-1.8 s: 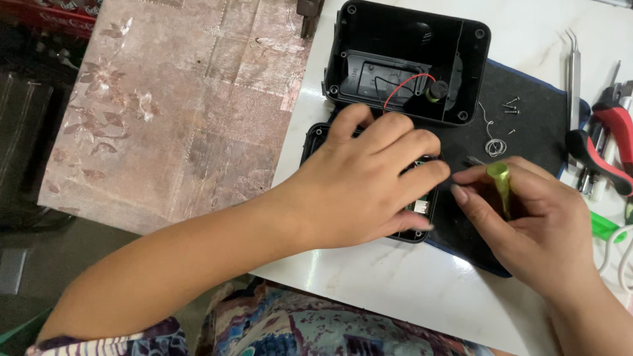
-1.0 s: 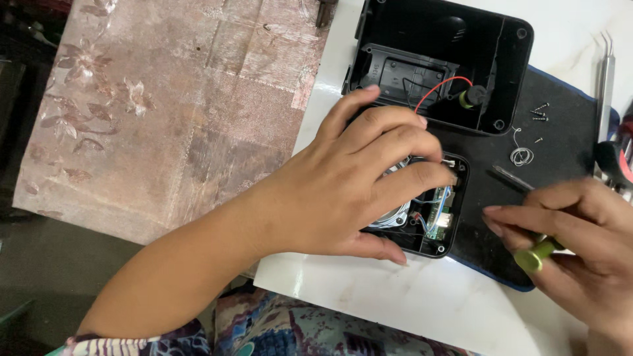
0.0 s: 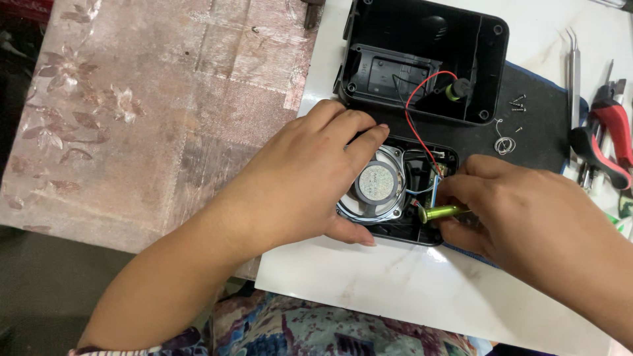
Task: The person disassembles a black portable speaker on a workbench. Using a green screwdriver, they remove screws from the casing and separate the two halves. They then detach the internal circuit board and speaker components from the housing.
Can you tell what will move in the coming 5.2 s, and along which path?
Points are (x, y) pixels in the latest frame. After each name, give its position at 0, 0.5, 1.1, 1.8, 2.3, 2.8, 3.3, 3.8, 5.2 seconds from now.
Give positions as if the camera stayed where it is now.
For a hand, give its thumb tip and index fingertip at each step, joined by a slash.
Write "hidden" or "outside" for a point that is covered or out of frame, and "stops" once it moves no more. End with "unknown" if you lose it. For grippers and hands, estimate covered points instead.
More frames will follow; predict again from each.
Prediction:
metallic green screwdriver: (450, 212) (474, 224) (513, 244) (507, 242) (487, 264) (491, 251) (492, 254) (492, 262) (468, 245)
right hand: (448, 232)/(447, 193) (485, 226)/(492, 179) (507, 253)/(563, 211) (528, 243)/(488, 235) (505, 282)/(504, 263) (496, 274)/(512, 255) (493, 266)/(513, 261) (492, 277)/(501, 277) (514, 268)/(511, 261)

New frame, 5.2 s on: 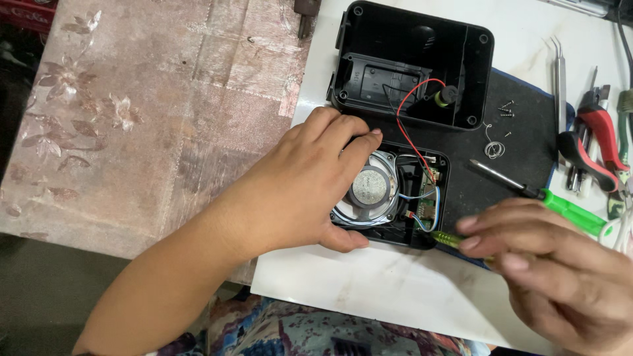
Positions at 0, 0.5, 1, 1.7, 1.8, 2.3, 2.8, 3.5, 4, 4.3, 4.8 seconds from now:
metallic green screwdriver: (458, 242) (480, 250) (615, 252) (461, 237) (458, 234) (446, 225) (472, 243) (437, 235) (571, 147) (564, 114) (589, 157)
right hand: (501, 264)/(499, 256) (482, 273)/(497, 244) (562, 240)/(562, 245) (458, 256)/(443, 234) (456, 257)/(443, 240) (443, 247)/(452, 235) (448, 258)/(440, 238) (429, 250)/(440, 240) (521, 164)/(516, 157) (526, 135)/(527, 124) (532, 156)/(540, 143)

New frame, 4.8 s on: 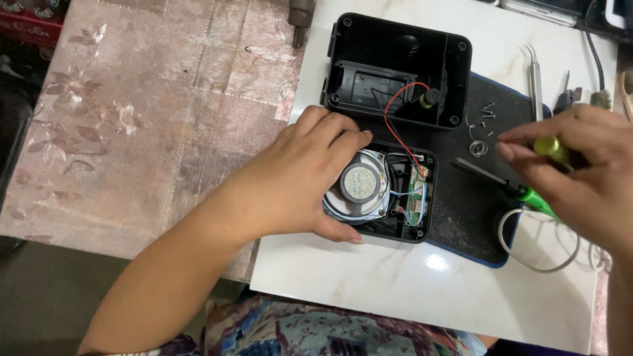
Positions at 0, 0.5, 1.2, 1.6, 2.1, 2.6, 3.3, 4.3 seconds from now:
metallic green screwdriver: (556, 153) (446, 204) (433, 199) (459, 200) (478, 189) (476, 207) (588, 177) (461, 203)
green circuit board: (416, 196) (416, 196) (416, 195) (421, 201) (429, 199) (432, 193) (409, 158) (361, 103)
left hand: (354, 243)/(363, 134) (353, 244)/(365, 134) (354, 244)/(363, 135) (353, 242)/(362, 137) (353, 242)/(359, 135) (409, 271)/(433, 203) (390, 181)/(392, 164) (321, 109)/(335, 88)
right hand: (507, 154)/(514, 142) (426, 226)/(431, 196) (422, 229)/(425, 193) (435, 236)/(429, 203) (449, 220)/(439, 205) (451, 230)/(446, 193) (503, 166)/(509, 133) (425, 209)/(435, 160)

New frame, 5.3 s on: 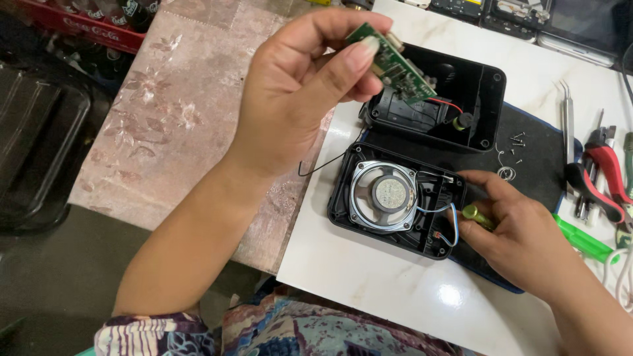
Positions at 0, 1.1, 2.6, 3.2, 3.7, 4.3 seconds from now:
metallic green screwdriver: (480, 218) (402, 195) (593, 227) (545, 269) (487, 237) (554, 234)
black casing half with speaker driver: (397, 201) (327, 173) (307, 148) stops
green circuit board: (392, 65) (466, 21) (502, 206) (486, 215) (436, 203) (441, 201)
left hand: (359, 57)/(374, 44) outside (432, 186)/(458, 179) (318, 152)/(324, 148) (412, 244)/(432, 165) (414, 208)/(441, 190)
right hand: (451, 218)/(465, 182) (374, 199)/(384, 162) (507, 204)/(511, 191) (480, 211)/(489, 206) (445, 203)/(493, 201) (490, 204)/(501, 190)

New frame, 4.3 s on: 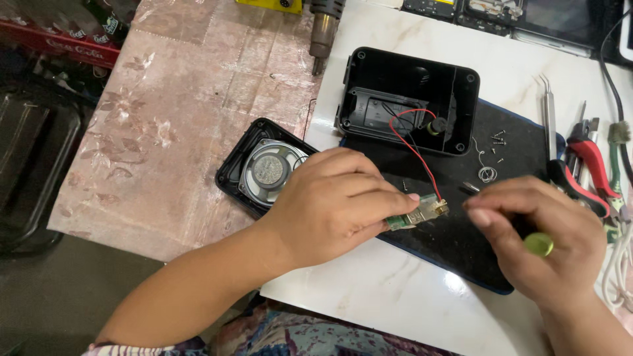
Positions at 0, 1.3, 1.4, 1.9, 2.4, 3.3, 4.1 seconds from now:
metallic green screwdriver: (534, 240) (495, 215) (495, 214) (499, 213) (499, 212) (496, 215) (501, 212)
green circuit board: (415, 213) (428, 227) (428, 226) (422, 224) (420, 223) (410, 215) (418, 211)
left hand: (390, 220)/(414, 202) (419, 243)/(423, 213) (417, 246)/(424, 210) (412, 238)/(436, 190) (413, 235)/(435, 188) (421, 236)/(424, 168) (414, 235)/(399, 198)
right hand: (469, 211)/(479, 196) (451, 211)/(439, 217) (453, 212)/(438, 216) (452, 209)/(438, 212) (452, 210)/(437, 210) (450, 219)/(437, 208) (459, 210)/(443, 206)

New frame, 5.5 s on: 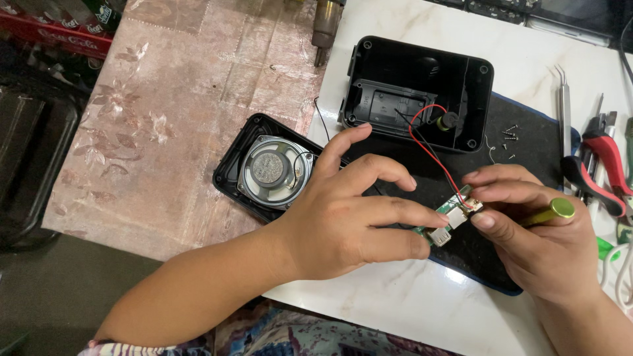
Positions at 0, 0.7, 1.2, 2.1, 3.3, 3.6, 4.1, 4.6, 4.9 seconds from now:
metallic green screwdriver: (546, 215) (525, 225) (494, 219) (474, 219) (462, 207) (443, 206) (472, 210) stops
black casing half with speaker driver: (274, 170) (274, 170) (274, 170) (274, 170) (304, 180) (300, 176) (305, 174) (284, 174) (284, 174)
green circuit board: (448, 218) (432, 223) (414, 223) (394, 219) (393, 203) stops
left hand: (418, 256)/(416, 257) (420, 256)/(461, 198) (419, 215)/(413, 190) (405, 191)/(414, 177) (326, 244)/(345, 142) (334, 242)/(335, 185) (335, 179)/(330, 156) (441, 289)/(454, 262) (451, 270)/(472, 236)
right hand: (479, 220)/(479, 199) (460, 217)/(455, 202) (439, 210)/(433, 193) (455, 204)/(447, 186) (451, 211)/(442, 187) (446, 214)/(436, 192) (615, 243)/(610, 212) (609, 304)/(601, 278) (554, 315)/(544, 285)

